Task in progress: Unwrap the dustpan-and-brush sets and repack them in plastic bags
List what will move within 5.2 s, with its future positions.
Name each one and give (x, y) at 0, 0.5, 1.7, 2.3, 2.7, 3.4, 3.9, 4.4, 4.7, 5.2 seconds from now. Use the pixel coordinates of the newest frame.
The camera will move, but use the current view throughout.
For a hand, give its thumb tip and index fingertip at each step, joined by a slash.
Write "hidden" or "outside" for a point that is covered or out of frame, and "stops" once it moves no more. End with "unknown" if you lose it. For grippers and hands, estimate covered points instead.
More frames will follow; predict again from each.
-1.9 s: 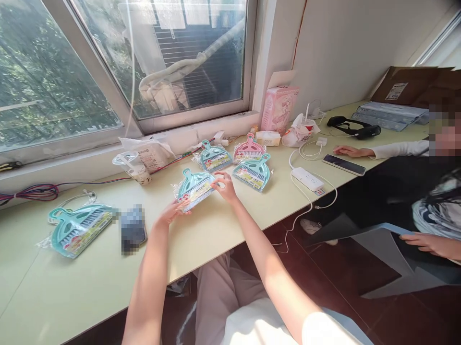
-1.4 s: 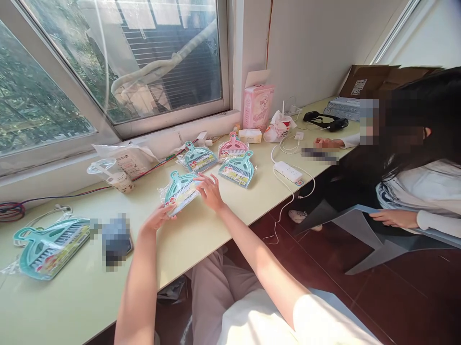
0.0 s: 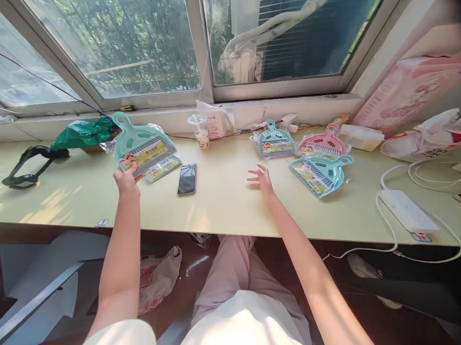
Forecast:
bagged teal dustpan-and-brush set: (141, 146) (158, 162) stops
teal dustpan: (275, 141) (275, 141) (273, 142) (271, 155) (268, 168) (252, 165) (225, 149) (233, 158) (229, 153) (234, 163)
small teal hand brush: (275, 139) (275, 139) (273, 140) (271, 153) (268, 166) (252, 163) (225, 147) (233, 157) (228, 152) (234, 162)
colorful paper label card: (277, 148) (277, 148) (279, 148) (275, 161) (271, 175) (251, 173) (227, 157) (233, 168) (233, 162) (238, 167)
clear plastic bag: (275, 142) (275, 142) (271, 142) (271, 155) (268, 168) (254, 166) (225, 148) (225, 156) (218, 149) (220, 149)
bagged pink dustpan-and-brush set: hidden hidden hidden hidden hidden (274, 168) (273, 158) (276, 152) stops
left hand: (139, 164)/(134, 161) (154, 175)/(151, 175) (194, 172)/(198, 169) (241, 169)/(243, 170) (255, 169)/(249, 173) (237, 162)/(236, 160) (213, 160)/(216, 157) (226, 169)/(226, 161) (220, 163)/(220, 156) (208, 158)/(216, 156)
right hand: (257, 168)/(256, 164) (249, 176)/(247, 176) (264, 156)/(261, 149) (265, 177)/(265, 168) (257, 189)/(256, 181) (265, 187)/(268, 168) (266, 172)/(264, 164) (240, 172)/(235, 167) (238, 174)/(238, 176) (241, 168)/(244, 169)

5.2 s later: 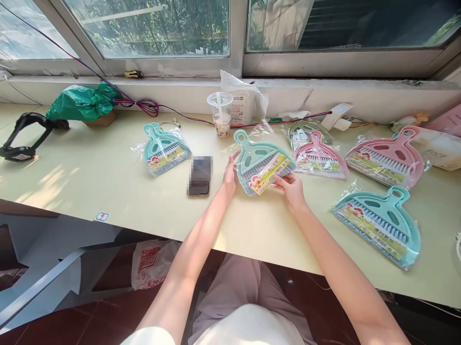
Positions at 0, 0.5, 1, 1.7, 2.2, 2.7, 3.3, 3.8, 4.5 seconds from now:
teal dustpan: (263, 165) (317, 190) (286, 190) (270, 178) (275, 181) (277, 180) (286, 186) (264, 187) (263, 193)
small teal hand brush: (261, 163) (315, 186) (285, 187) (269, 177) (272, 180) (275, 177) (285, 185) (333, 219) (321, 216)
colorful paper label card: (269, 172) (331, 202) (295, 207) (321, 227) stops
clear plastic bag: (257, 150) (258, 163) (247, 171) stops
left hand: (230, 153)/(239, 151) (237, 158)/(215, 154) (268, 173)/(268, 163) (257, 169)/(260, 163) (257, 166)/(263, 164) (253, 166)/(258, 162) (262, 168)/(265, 164) (254, 169)/(254, 168) (253, 177)/(255, 175)
right hand: (274, 175)/(275, 174) (331, 208)/(331, 203) (299, 211)/(299, 206) (263, 175)/(266, 169) (269, 173)/(271, 172) (268, 171)/(268, 173) (278, 179)/(277, 180) (336, 200)/(342, 204) (330, 198)/(333, 195)

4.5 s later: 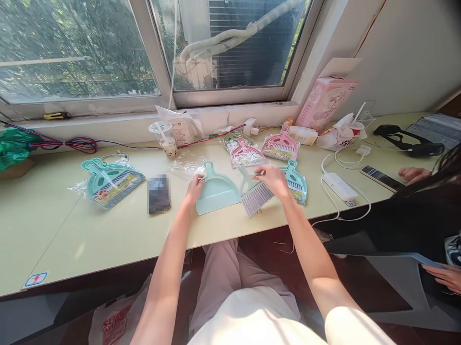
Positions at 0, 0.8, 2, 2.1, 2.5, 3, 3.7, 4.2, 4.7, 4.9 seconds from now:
teal dustpan: (216, 191) (216, 191) (211, 188) (213, 189) (208, 175) (205, 169) (209, 172) (209, 172) (214, 177) (213, 178)
small teal hand brush: (254, 191) (216, 189) (211, 187) (212, 188) (207, 175) (203, 168) (207, 172) (208, 170) (212, 175) (211, 176)
colorful paper label card: (253, 196) (253, 196) (248, 203) (247, 214) (239, 209) (207, 179) (214, 180) (215, 181) (219, 185) (218, 186)
left hand: (204, 181)/(206, 180) (210, 179)/(211, 174) (205, 178)/(203, 176) (205, 178)/(204, 177) (199, 177)/(200, 174) (205, 180)/(203, 170) (210, 184)/(205, 170) (208, 184)/(201, 168) (209, 187)/(208, 176) (209, 191)/(209, 172)
right hand: (254, 177)/(255, 175) (212, 175)/(211, 171) (249, 228)/(245, 205) (248, 234)/(241, 217) (240, 202)/(231, 200) (214, 184)/(207, 180) (216, 180)/(212, 174) (212, 179)/(217, 174) (155, 260)/(160, 259) outside/(132, 338)

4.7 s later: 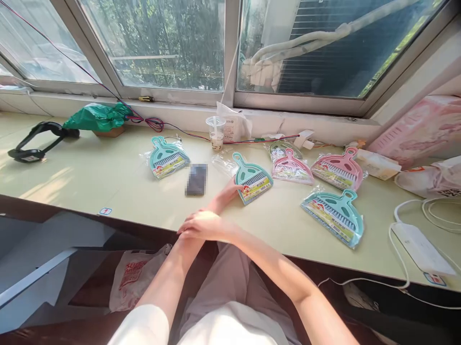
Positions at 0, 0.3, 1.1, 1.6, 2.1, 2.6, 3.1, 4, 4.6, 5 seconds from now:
teal dustpan: (251, 179) (251, 181) (252, 179) (253, 179) (252, 180) (252, 180) (252, 180) (256, 172) (246, 189) (257, 178)
small teal hand brush: (250, 177) (249, 178) (251, 177) (251, 176) (251, 177) (251, 177) (251, 176) (255, 169) (244, 188) (255, 176)
colorful paper label card: (255, 189) (254, 190) (255, 187) (255, 186) (255, 187) (255, 187) (254, 187) (259, 182) (253, 195) (263, 185)
clear plastic bag: (225, 165) (225, 165) (225, 165) (225, 165) (225, 165) (225, 165) (225, 165) (230, 164) (229, 157) (232, 151)
left hand: (243, 187)/(246, 177) (243, 191)/(248, 173) (245, 189)/(247, 174) (244, 189)/(247, 175) (244, 189)/(246, 176) (244, 189)/(246, 177) (244, 189)/(248, 175) (226, 161)/(229, 150) (218, 156)/(216, 160) (222, 159)/(223, 162)
right hand: (183, 234)/(186, 235) (138, 294)/(151, 286) (138, 275)/(142, 273) (133, 284)/(139, 280) (141, 279)/(149, 275) (132, 283)/(142, 277) (156, 251)/(168, 251) (265, 181)/(267, 179) (260, 188)/(258, 186) (272, 183)/(269, 179)

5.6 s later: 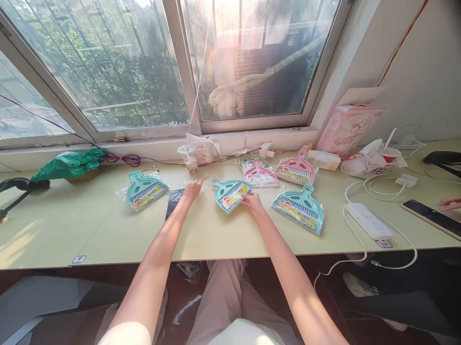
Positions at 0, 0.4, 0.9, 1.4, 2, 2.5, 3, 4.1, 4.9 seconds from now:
teal dustpan: (230, 193) (222, 194) (232, 184) (226, 199) (232, 191) (230, 185) (234, 179) (231, 185) (240, 178)
small teal hand brush: (229, 191) (221, 191) (231, 181) (224, 198) (231, 189) (228, 183) (233, 177) (230, 182) (239, 177)
colorful paper label card: (235, 198) (227, 199) (236, 191) (234, 203) (238, 197) (235, 192) (237, 187) (236, 192) (245, 188)
clear plastic bag: (204, 182) (206, 168) (212, 155) (205, 166) (204, 158) (204, 155) (220, 160) (227, 173) (237, 176)
left hand: (196, 187)/(200, 186) (200, 183)/(207, 180) (216, 173)/(220, 170) (198, 170)/(198, 169) (200, 170)/(201, 168) (203, 172)/(205, 170) (215, 175)/(201, 162) (224, 195)/(227, 183) (236, 187)/(221, 173)
right hand: (239, 194)/(242, 192) (233, 195)/(235, 192) (242, 188)/(244, 187) (239, 199)/(237, 196) (244, 194)/(244, 191) (242, 190)/(243, 188) (245, 187)/(245, 185) (242, 192)/(244, 191) (250, 188)/(251, 188)

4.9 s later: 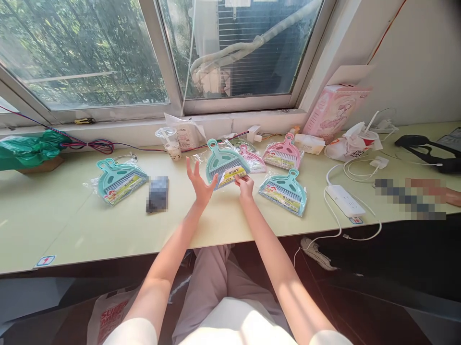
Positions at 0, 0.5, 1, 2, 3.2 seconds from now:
colorful paper label card: (230, 174) (238, 173) (240, 175) (233, 175) (226, 178)
clear plastic bag: (222, 162) (221, 164) (222, 167) (228, 166) (221, 173)
left hand: (221, 174)/(205, 160) (239, 174)/(240, 175) (235, 175)/(238, 170) (219, 187)/(223, 176) (217, 185)/(217, 180)

